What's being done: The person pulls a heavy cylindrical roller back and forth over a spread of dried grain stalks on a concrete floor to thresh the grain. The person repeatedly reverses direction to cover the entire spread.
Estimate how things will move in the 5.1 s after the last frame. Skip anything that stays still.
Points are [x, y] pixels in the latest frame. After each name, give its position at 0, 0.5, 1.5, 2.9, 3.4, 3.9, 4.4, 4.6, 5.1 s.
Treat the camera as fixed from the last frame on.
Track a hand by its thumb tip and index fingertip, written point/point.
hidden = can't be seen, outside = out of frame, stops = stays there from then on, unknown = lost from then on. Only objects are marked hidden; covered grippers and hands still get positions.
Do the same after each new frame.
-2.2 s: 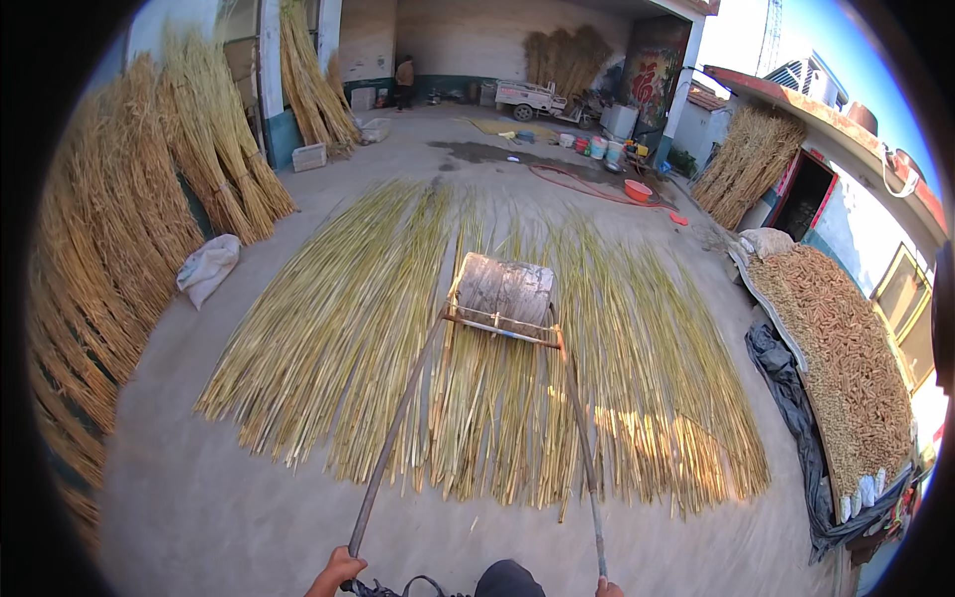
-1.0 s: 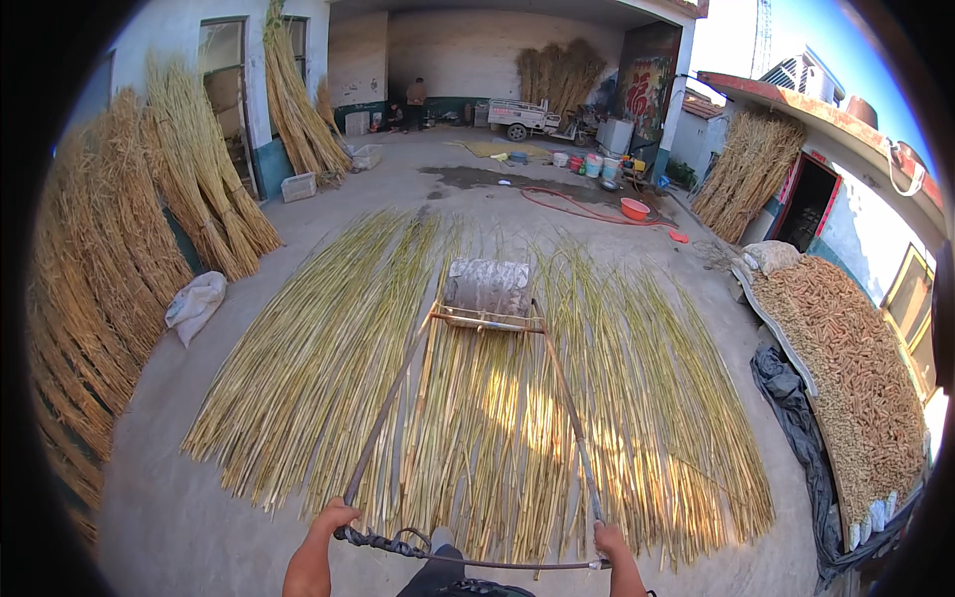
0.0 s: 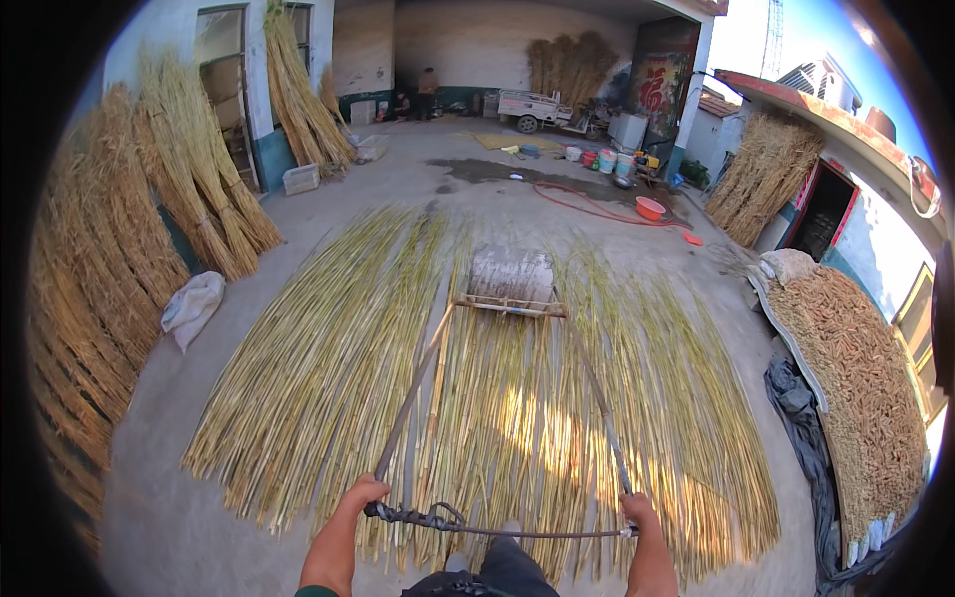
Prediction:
stone roller with long metal handle frame: [512, 279] [522, 273] [511, 314] [518, 462] [524, 572] outside outside outside outside
left hand: [387, 489]/[381, 495] [410, 481]/[400, 484] [382, 517]/[376, 521] outside outside outside unknown
right hand: [620, 496]/[624, 506] [627, 494]/[635, 499] [626, 539]/[636, 535] outside outside outside outside unknown

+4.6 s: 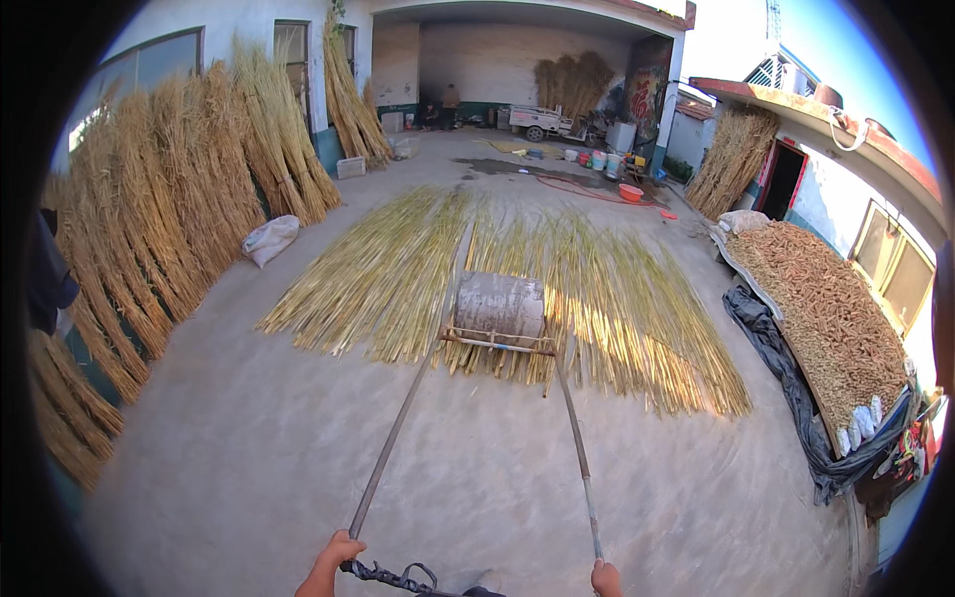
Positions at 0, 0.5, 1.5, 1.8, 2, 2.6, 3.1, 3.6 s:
stone roller with long metal handle frame: [498, 309] [481, 345] [487, 371] [485, 372] [485, 370] [486, 355] [483, 321] [491, 280]
left hand: [364, 547]/[355, 551] outside outside outside outside outside [335, 596]/[331, 590] [361, 530]/[354, 533]
right hand: [596, 564]/[595, 573] outside outside outside outside outside outside [592, 550]/[595, 559]

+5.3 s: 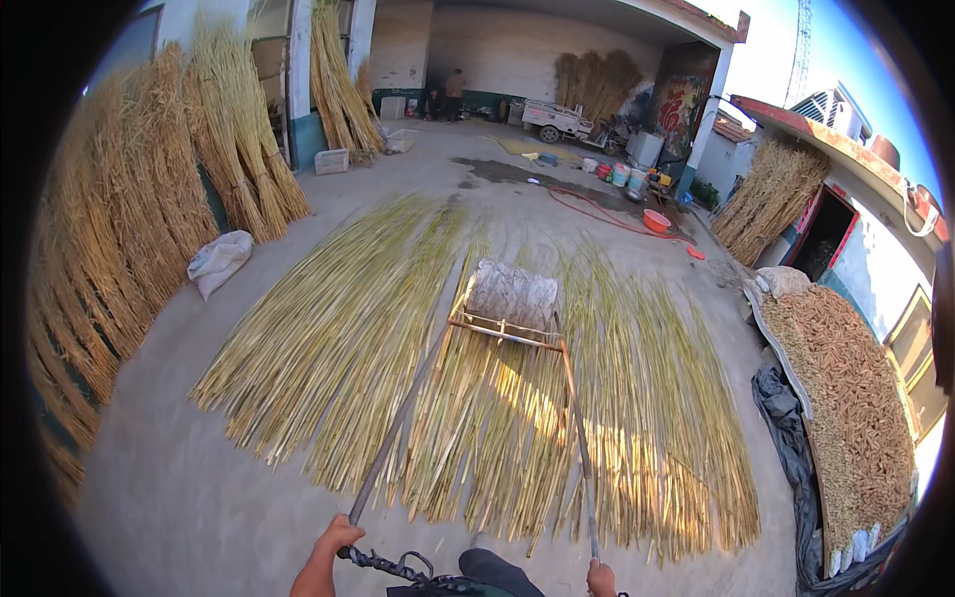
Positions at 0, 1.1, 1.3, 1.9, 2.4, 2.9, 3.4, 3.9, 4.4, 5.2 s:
stone roller with long metal handle frame: [512, 297] [521, 249] [518, 242] [531, 225] [541, 230] [536, 245] [522, 272] [537, 307] [524, 358] [516, 488]
left hand: [360, 533]/[351, 538] [386, 432]/[378, 438] [390, 413]/[382, 419] [417, 375]/[407, 379] [429, 384]/[419, 390] [425, 406]/[416, 412] [394, 451]/[383, 455] [392, 520]/[380, 522] [383, 590]/[372, 592] outside
right hand: [593, 560]/[591, 571] [597, 474]/[595, 487] [598, 453]/[600, 466] [605, 407]/[613, 420] [620, 414]/[628, 421] [627, 433]/[632, 436] [613, 491]/[620, 493] [621, 547]/[629, 544] [629, 592]/[635, 596] outside

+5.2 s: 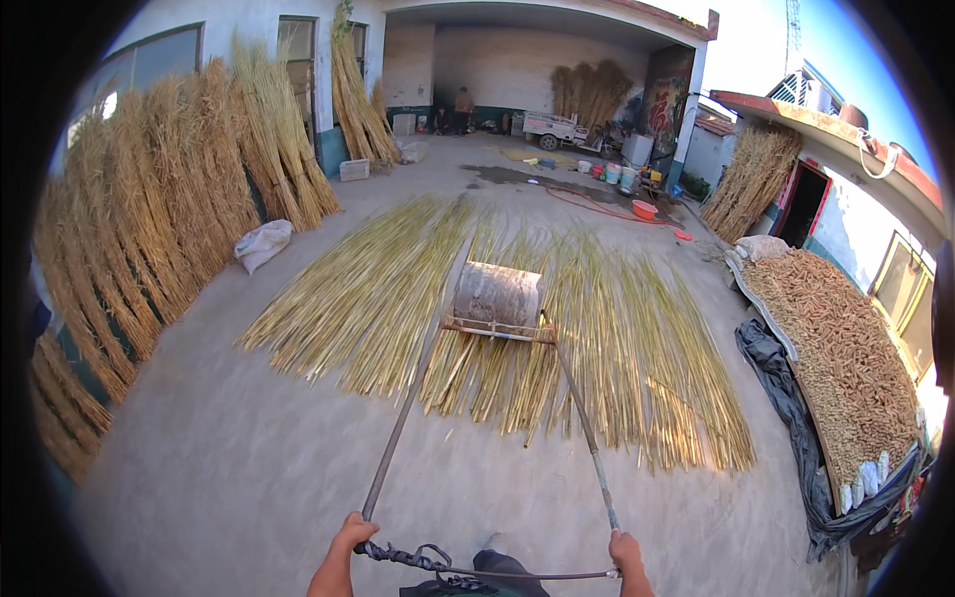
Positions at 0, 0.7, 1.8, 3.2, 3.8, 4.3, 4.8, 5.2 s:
stone roller with long metal handle frame: [497, 297] [491, 361] [446, 469] [400, 565] outside [389, 580] [407, 514] [450, 442]
left hand: [374, 527]/[366, 531] outside outside unknown
right hand: [616, 531]/[619, 542] outside outside unknown

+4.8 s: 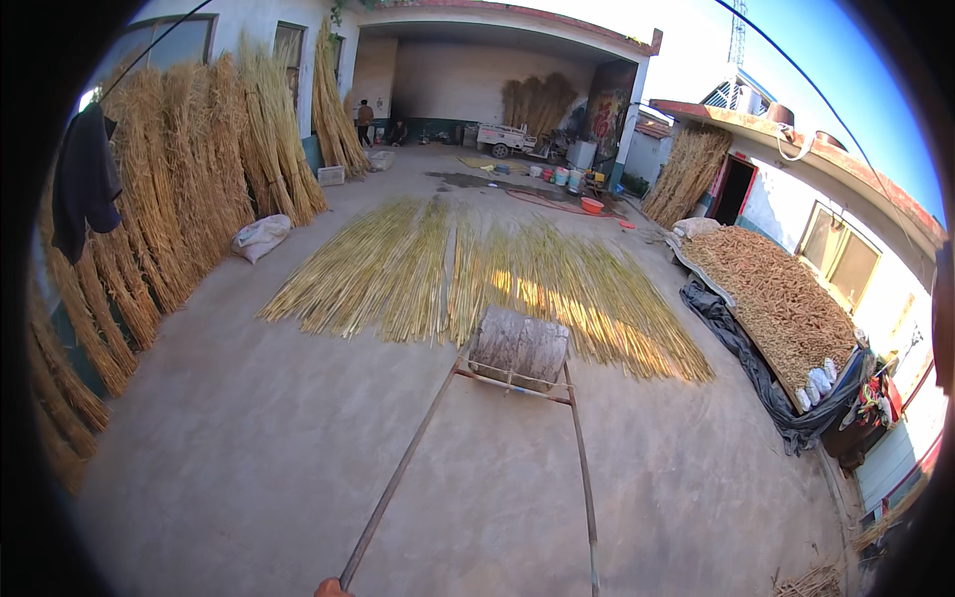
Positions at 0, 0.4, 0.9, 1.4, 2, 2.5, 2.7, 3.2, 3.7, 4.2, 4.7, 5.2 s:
stone roller with long metal handle frame: [519, 349] [523, 317] [533, 291] [539, 265] [550, 244] [549, 232] [549, 228] [548, 218] [553, 210] stops
left hand: [348, 595]/[344, 586] [360, 567]/[354, 560] [390, 507]/[384, 500] [433, 463]/[426, 461] [481, 398]/[474, 400] [489, 359]/[483, 361] [486, 343]/[479, 347] [492, 319]/[487, 322] [505, 303]/[498, 307] [509, 278]/[504, 282] [509, 280]/[504, 283] [497, 286]/[491, 290]
right hand: outside [604, 587]/[606, 594] [617, 532]/[619, 541] [637, 462]/[641, 472] [640, 417]/[642, 429] [631, 379]/[635, 389] [628, 361]/[630, 373] [623, 347]/[626, 357] [624, 315]/[626, 326] [622, 295]/[626, 302] [623, 294]/[627, 299] [618, 303]/[622, 308]

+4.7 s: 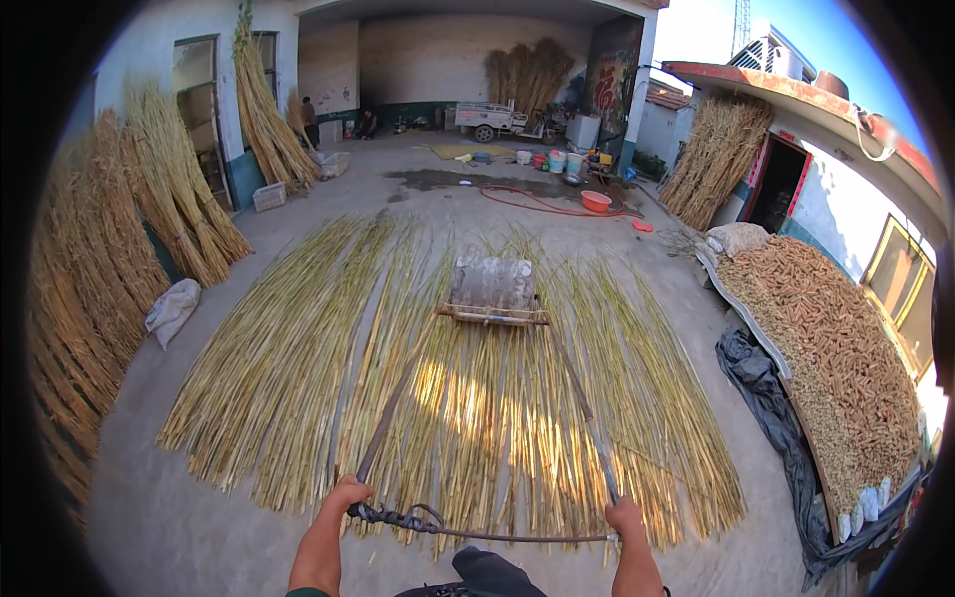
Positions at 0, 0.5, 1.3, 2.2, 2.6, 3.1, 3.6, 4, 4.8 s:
stone roller with long metal handle frame: [492, 288] [479, 303] [463, 334] [454, 451] [443, 515] [439, 576] outside outside outside
left hand: [372, 491]/[364, 495] [351, 503]/[343, 507] [341, 554]/[332, 554] outside outside outside outside unknown
right hand: [611, 506]/[619, 505] [596, 526]/[605, 526] [592, 583]/[601, 583] outside outside outside outside unknown

